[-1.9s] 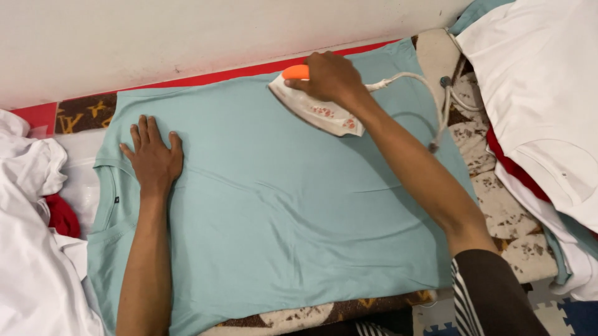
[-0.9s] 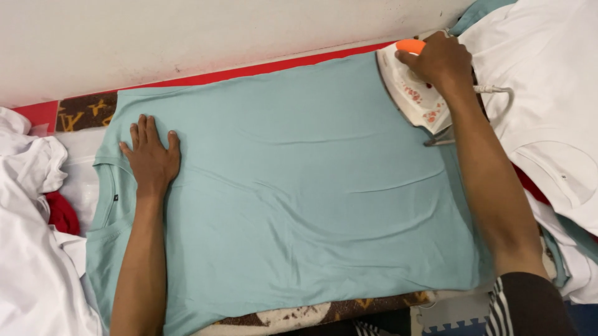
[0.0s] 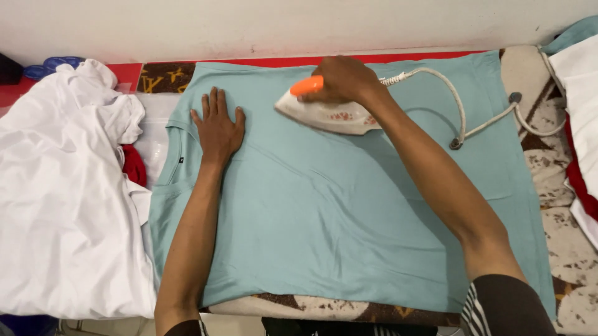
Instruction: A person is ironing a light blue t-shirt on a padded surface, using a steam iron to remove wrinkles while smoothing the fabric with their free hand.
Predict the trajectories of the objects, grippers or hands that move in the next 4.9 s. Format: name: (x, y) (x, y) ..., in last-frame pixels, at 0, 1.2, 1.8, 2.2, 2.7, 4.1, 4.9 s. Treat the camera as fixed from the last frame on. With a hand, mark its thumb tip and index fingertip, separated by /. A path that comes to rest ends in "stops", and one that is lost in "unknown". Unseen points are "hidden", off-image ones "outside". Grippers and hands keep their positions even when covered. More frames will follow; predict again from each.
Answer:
white iron with orange handle: (327, 106) (359, 161) (309, 102) (407, 92) (475, 114) (477, 149) (496, 251)
left hand: (239, 109)/(222, 92) (240, 108)/(223, 92) (237, 108)/(219, 90) (238, 108)/(220, 91) (238, 107)/(221, 90) (540, 310)/(541, 264) outside
right hand: (305, 104)/(320, 92) (351, 169)/(360, 159) (281, 83)/(310, 82) (387, 59)/(420, 54) (452, 106)/(503, 104) (449, 144)/(499, 134) (490, 269)/(487, 245)

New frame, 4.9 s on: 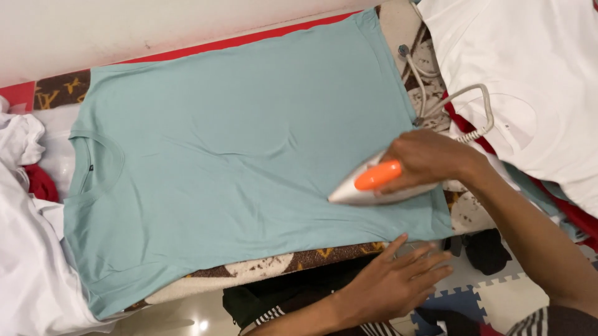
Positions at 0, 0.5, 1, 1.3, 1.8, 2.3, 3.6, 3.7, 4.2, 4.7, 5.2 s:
white iron with orange handle: (385, 180) (397, 199) (400, 221) (390, 183) (378, 180) (358, 158) (292, 167) (291, 173) (279, 163) (263, 179) (255, 155)
light blue t-shirt: (250, 154) (249, 154) (249, 156) (249, 157) (256, 160) (247, 155) (239, 151) (240, 153) (239, 151) (253, 150) (257, 159)
left hand: (432, 291)/(451, 271) (312, 249)/(312, 245) (309, 270)/(304, 263) (245, 262)/(239, 250) (237, 272)/(236, 269) (226, 272)/(230, 264) (85, 280)/(77, 255) (117, 251)/(105, 236) (173, 254)/(173, 253) (84, 232)/(78, 217) (74, 202)/(75, 201)
right hand: (378, 196)/(382, 178) (398, 218)/(397, 199) (406, 257)/(387, 228) (370, 173)/(398, 162) (353, 165)/(384, 164) (334, 141)/(353, 131) (278, 172)/(288, 160) (282, 177)/(283, 166) (263, 165)/(284, 162) (251, 185)/(269, 182) (230, 150)/(249, 136)

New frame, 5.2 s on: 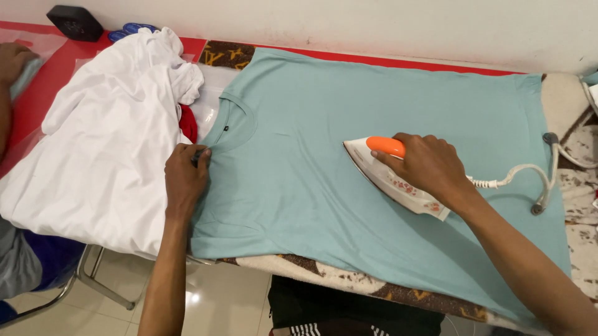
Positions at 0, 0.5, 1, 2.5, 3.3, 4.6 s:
white iron with orange handle: (395, 174) (363, 142) (335, 114) (277, 78) (309, 146) (260, 161)
light blue t-shirt: (369, 175) (373, 176) (370, 163) (351, 165) (361, 173) (341, 164)
left hand: (207, 151)/(206, 151) (206, 155)/(204, 151) (207, 156)/(207, 153) (209, 150)/(204, 150) (209, 152)/(203, 153) (192, 233)/(192, 234)
right hand: (378, 160)/(393, 154) (347, 143)/(353, 133) (314, 111)/(325, 101) (253, 61)/(279, 58) (294, 151)/(302, 141) (240, 163)/(251, 148)

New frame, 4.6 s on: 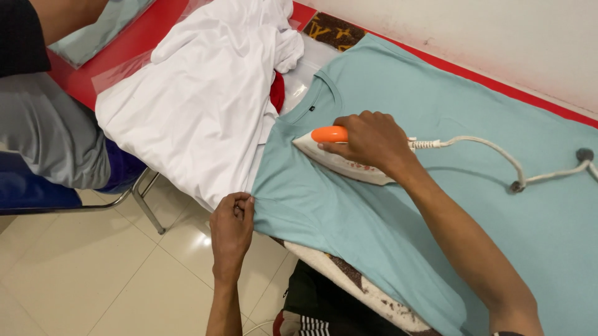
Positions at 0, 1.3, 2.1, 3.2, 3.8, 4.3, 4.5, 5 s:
white iron with orange handle: (343, 154) (305, 156) (349, 175) (305, 171) (307, 151) (368, 181) (410, 145) (423, 218)
light blue t-shirt: (425, 187) (425, 183) (416, 206) (399, 186) (410, 192) (420, 212) (430, 208) (445, 191)
left hand: (252, 198)/(250, 199) (245, 198)/(243, 209) stops
right hand: (324, 150)/(337, 138) (283, 156)/(297, 142) (335, 182)/(343, 170) (281, 170)/(298, 153) (286, 143)/(301, 132) (353, 183)/(367, 174) (391, 126)/(432, 132) (413, 223)/(412, 200)

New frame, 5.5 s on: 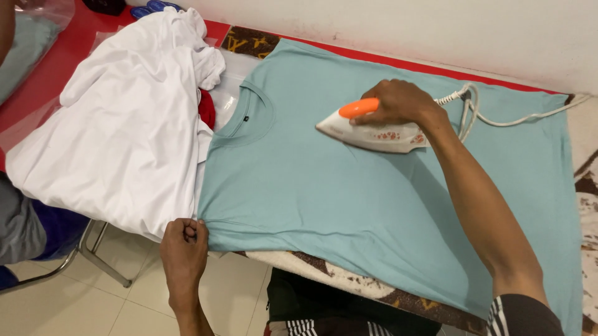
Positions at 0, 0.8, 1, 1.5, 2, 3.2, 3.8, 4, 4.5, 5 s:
white iron with orange handle: (371, 127) (377, 115) (352, 160) (327, 143) (323, 114) (429, 196) (422, 232) (431, 229) (417, 259) (389, 233)
light blue t-shirt: (383, 173) (379, 168) (379, 168) (379, 168) (379, 168) (379, 168) (375, 172) (376, 176) (366, 178) (367, 176)
left hand: (200, 222)/(199, 233) (280, 190)/(267, 168) (276, 187)/(262, 164) (274, 190)/(257, 168) (273, 194)/(255, 169) (310, 217)/(307, 199) (378, 284)/(375, 281) (363, 285)/(364, 270) (316, 268)/(320, 266) (311, 271)/(311, 257)
right hand: (353, 124)/(381, 119) (356, 102)/(384, 105) (344, 171)/(345, 158) (310, 145)/(317, 135) (299, 99)/(329, 97) (420, 197)/(424, 179) (419, 251)/(441, 245) (427, 236)/(420, 211) (415, 286)/(404, 255) (386, 247)/(378, 226)

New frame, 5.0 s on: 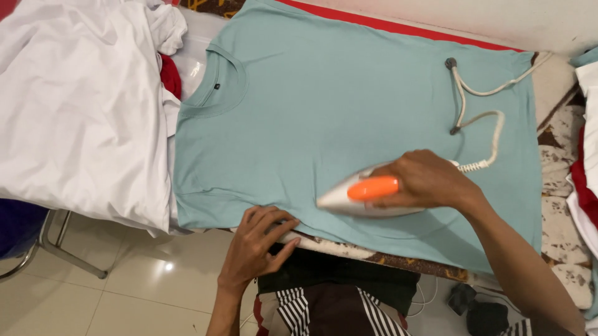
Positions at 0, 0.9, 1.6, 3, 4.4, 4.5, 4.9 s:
white iron with orange handle: (374, 193) (343, 158) (302, 189) (230, 132) (304, 139) (303, 137) (298, 138)
light blue t-shirt: (353, 133) (352, 136) (355, 129) (359, 140) (360, 157) (360, 158) (360, 163)
left hand: (299, 237)/(298, 224) (258, 227)/(264, 228) (256, 231)/(253, 225) (188, 212)/(187, 210) (192, 213)/(192, 210) (194, 213)/(193, 208) (208, 144)/(208, 123)
right hand: (372, 207)/(362, 188) (326, 145)/(340, 139) (292, 200)/(302, 189) (202, 130)/(216, 113) (282, 131)/(297, 116) stops

